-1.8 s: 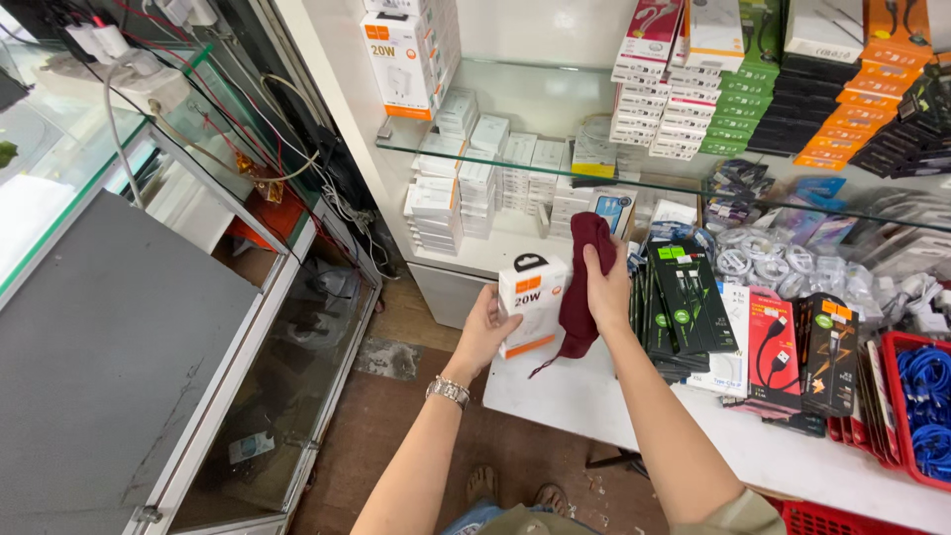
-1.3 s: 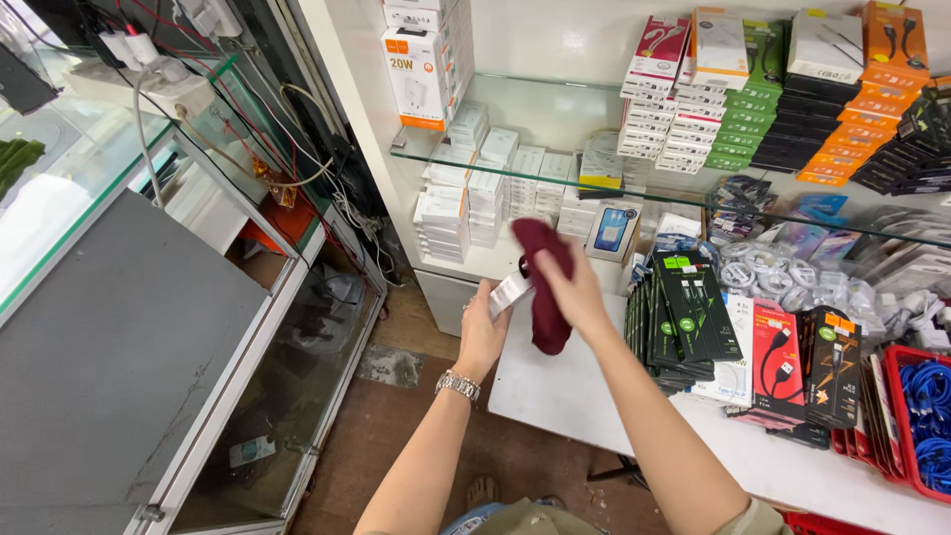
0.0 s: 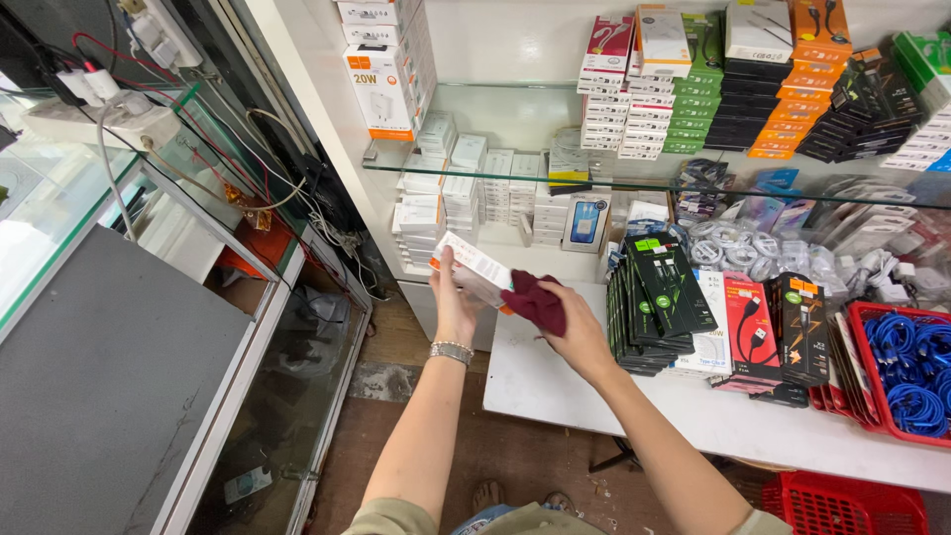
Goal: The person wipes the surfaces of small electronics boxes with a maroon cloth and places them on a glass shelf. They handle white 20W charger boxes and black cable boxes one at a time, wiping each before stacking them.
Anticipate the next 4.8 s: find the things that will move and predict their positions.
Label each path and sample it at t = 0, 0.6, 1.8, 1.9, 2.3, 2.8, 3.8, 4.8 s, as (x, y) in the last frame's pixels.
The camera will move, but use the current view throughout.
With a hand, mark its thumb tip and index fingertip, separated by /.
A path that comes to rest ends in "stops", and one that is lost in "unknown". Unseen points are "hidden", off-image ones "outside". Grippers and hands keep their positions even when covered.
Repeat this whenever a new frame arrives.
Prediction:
white 20W charger box: (475, 270) (538, 319) (506, 300) (502, 301) (458, 219) (398, 121) (376, 114) (380, 108)
maroon cloth: (535, 303) (569, 312) (581, 364) stops
left hand: (445, 251)/(443, 259) (503, 268)/(531, 276) (462, 262)/(496, 259) (454, 257)/(487, 255) (433, 223)/(418, 202) (394, 150)/(359, 106) (398, 95)/(386, 50) (579, 269)/(586, 267)
right hand: (535, 324)/(549, 279) (565, 269)/(565, 262) (537, 302)/(540, 283) (525, 299)/(519, 283) (472, 235)/(480, 212) (409, 133)/(422, 110) (408, 42)/(423, 32) (591, 273)/(601, 261)

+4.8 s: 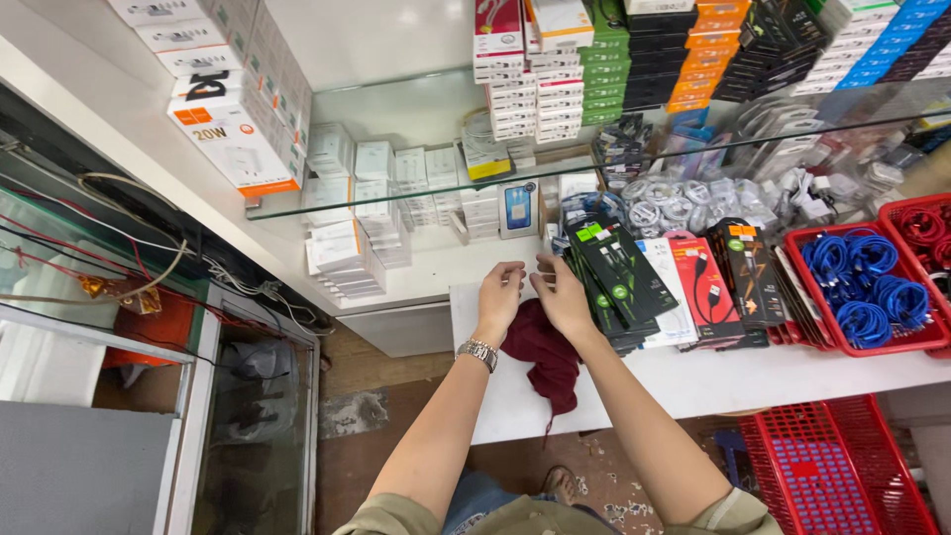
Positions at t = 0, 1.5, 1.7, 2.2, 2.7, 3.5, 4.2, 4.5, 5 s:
maroon cloth: (544, 354) (460, 287) (482, 300) (501, 277) (501, 262) (535, 249) (446, 277) (493, 291) (495, 302)
black and green cable box: (618, 272) (434, 265) (447, 297) (471, 284) (466, 295) (495, 307) (443, 299) (435, 298) (412, 313)
left hand: (517, 268)/(523, 263) (430, 284)/(461, 272) (439, 286)/(442, 269) (461, 270)/(466, 257) (473, 285)/(459, 263) (496, 298)/(488, 276) (404, 281)/(433, 254) (393, 283)/(413, 268) (367, 299)/(398, 275)
right hand: (531, 273)/(538, 256) (449, 303)/(452, 276) (479, 308)/(484, 289) (488, 280)/(497, 262) (492, 235)/(504, 236) (531, 219)/(546, 200) (464, 309)/(452, 272) (491, 296)/(483, 263) (490, 316)/(479, 284)

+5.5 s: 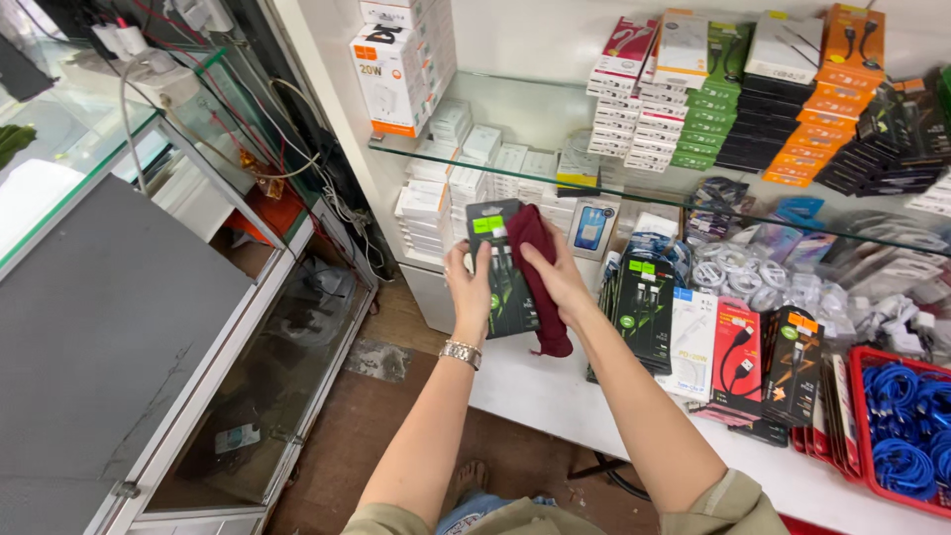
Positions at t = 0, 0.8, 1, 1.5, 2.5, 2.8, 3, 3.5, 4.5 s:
maroon cloth: (538, 276) (556, 369) (559, 375) (559, 375) (559, 375) (559, 375) (559, 375) (559, 375) (536, 309)
black and green cable box: (501, 267) (480, 295) (485, 290) (466, 144) (463, 90) stops
black and green cable box: (643, 312) (643, 312) (643, 312) (643, 312) (643, 312) (643, 312) (643, 312) (639, 307) (498, 281)
left hand: (487, 245)/(476, 245) (459, 273)/(457, 280) (467, 267)/(466, 274) (450, 180)/(441, 168) (468, 143)/(462, 114) (496, 177)/(505, 159) (535, 228)/(547, 214) (622, 305)/(611, 292) (476, 261)/(502, 262)
right hand: (525, 250)/(537, 221) (535, 329)/(536, 313) (519, 315)/(512, 294) (480, 172)/(496, 153) (472, 139)/(484, 109) (518, 167)/(521, 153) (556, 215)/(560, 201) (657, 305)/(684, 288) (531, 303)/(548, 272)

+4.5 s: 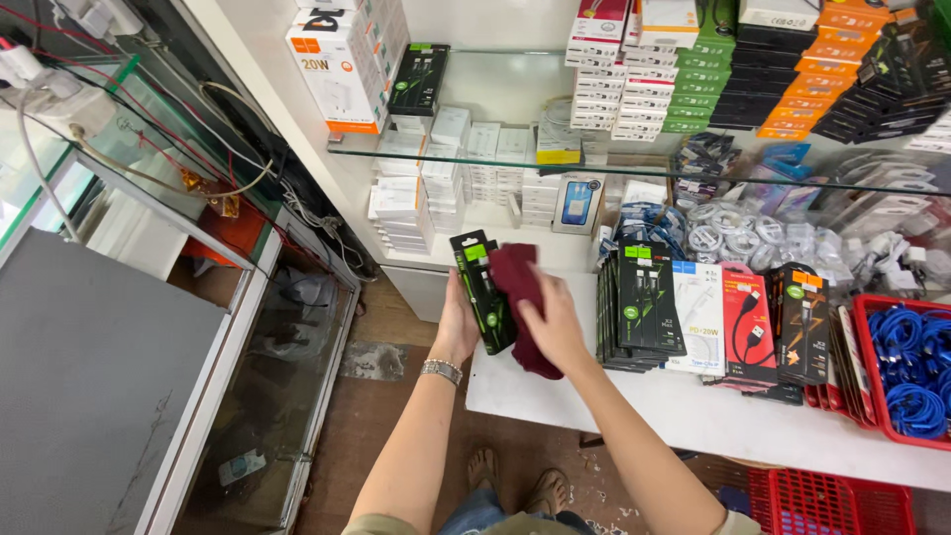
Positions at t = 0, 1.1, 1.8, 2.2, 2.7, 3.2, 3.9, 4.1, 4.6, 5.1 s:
maroon cloth: (525, 305) (528, 269) (539, 288) (534, 282) (548, 363) stops
black and green cable box: (484, 291) (492, 274) (475, 279) (493, 289) (492, 275) (451, 150) (407, 78) stops
black and green cable box: (648, 297) (648, 297) (648, 297) (648, 297) (648, 297) (648, 297) (648, 297) (648, 297) (648, 297) (624, 304)
left hand: (456, 273)/(483, 266) (496, 264)/(500, 253) (454, 265)/(455, 255) (474, 282)/(490, 275) (486, 256)/(469, 249) (430, 183)/(421, 169) (415, 146)/(413, 107) (420, 141)/(413, 101) (462, 151)/(464, 124) (592, 260)/(588, 248)
right hand: (522, 309)/(534, 272) (527, 255)/(532, 241) (535, 270)/(553, 259) (544, 279)/(561, 263) (527, 287)/(522, 272) (468, 173)/(485, 151) (436, 119)/(438, 100) (440, 120)/(440, 102) (483, 138)/(483, 123) (634, 235)/(633, 226)

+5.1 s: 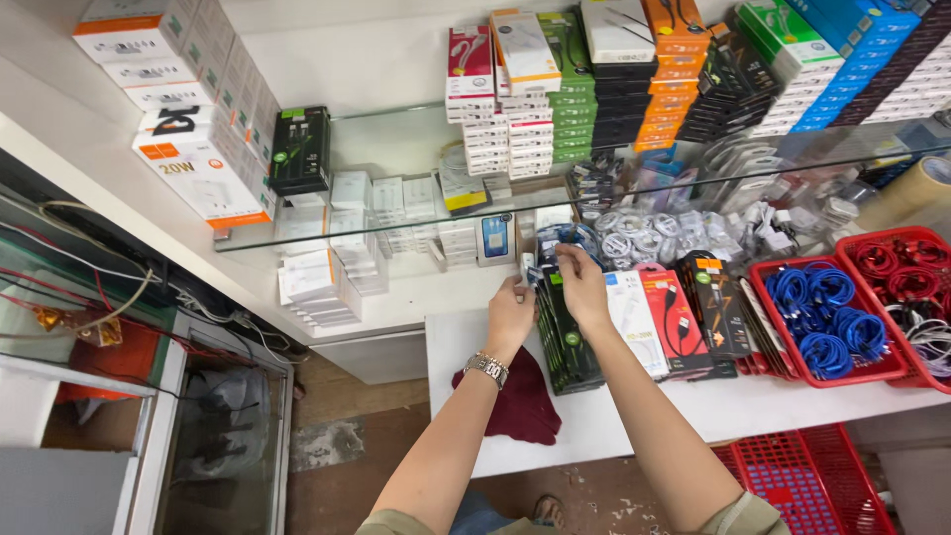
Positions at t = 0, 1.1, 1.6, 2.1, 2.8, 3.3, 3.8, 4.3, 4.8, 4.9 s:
maroon cloth: (517, 398) (499, 376) (476, 272) (482, 247) (483, 246) (481, 293) (466, 276) (458, 282) (464, 269) (460, 265)
black and green cable box: (569, 324) (425, 339) (456, 321) (464, 294) (456, 309) (423, 284) (419, 297) (424, 303) (447, 310) (447, 308)
left hand: (529, 291)/(522, 278) (426, 342)/(421, 330) (463, 324)/(461, 295) (470, 311)/(465, 283) (464, 324)/(458, 299) (428, 294)/(424, 274) (414, 294)/(413, 275) (421, 282)/(418, 277) (427, 286)/(446, 275) (429, 289)/(442, 279)
right hand: (562, 257)/(559, 248) (507, 409)/(496, 382) (476, 267)/(483, 242) (500, 238)/(508, 218) (496, 252)/(499, 229) (484, 301)/(485, 283) (479, 298)/(487, 259) (448, 325)/(462, 279) (451, 296)/(461, 260) (456, 291)/(469, 255)

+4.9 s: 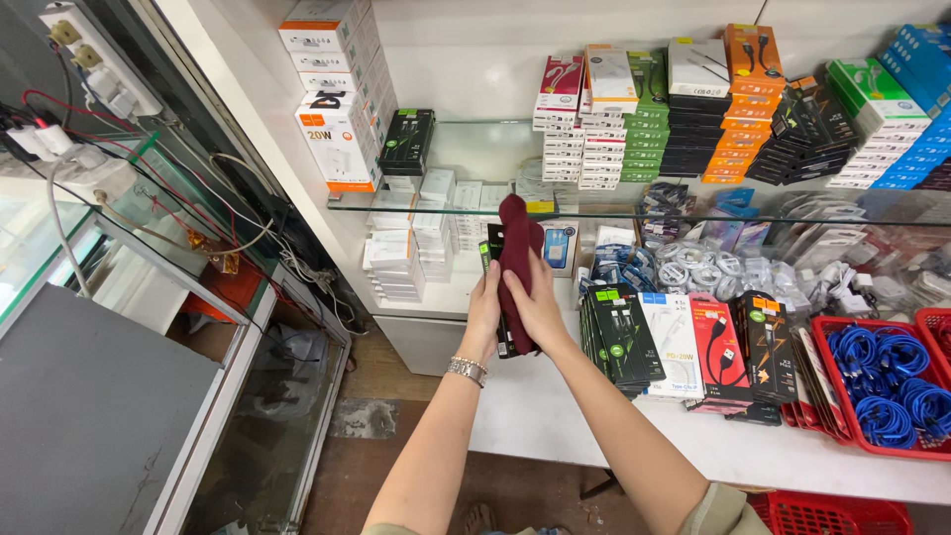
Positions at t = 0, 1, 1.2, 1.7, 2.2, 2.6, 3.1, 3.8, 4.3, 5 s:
maroon cloth: (519, 272) (509, 302) (529, 270) (510, 310) (540, 379) stops
black and green cable box: (501, 290) (482, 284) (513, 324) (471, 284) (472, 307) (442, 210) (403, 142) (399, 125) (406, 130) (406, 130)
left hand: (489, 267)/(501, 266) (468, 261)/(497, 264) (506, 275)/(519, 274) (463, 263)/(471, 257) (452, 280)/(437, 278) (420, 229)/(402, 217) (413, 189)/(407, 160) (429, 179)/(422, 145) (532, 235)/(535, 219) (597, 323)/(592, 320)
right hand: (511, 274)/(528, 247) (510, 300)/(516, 275) (531, 263)/(535, 250) (513, 305)/(523, 283) (515, 305)/(505, 303) (461, 234)/(464, 219) (430, 161)/(442, 151) (439, 148)/(444, 143) (547, 221)/(541, 218) (636, 310)/(636, 320)

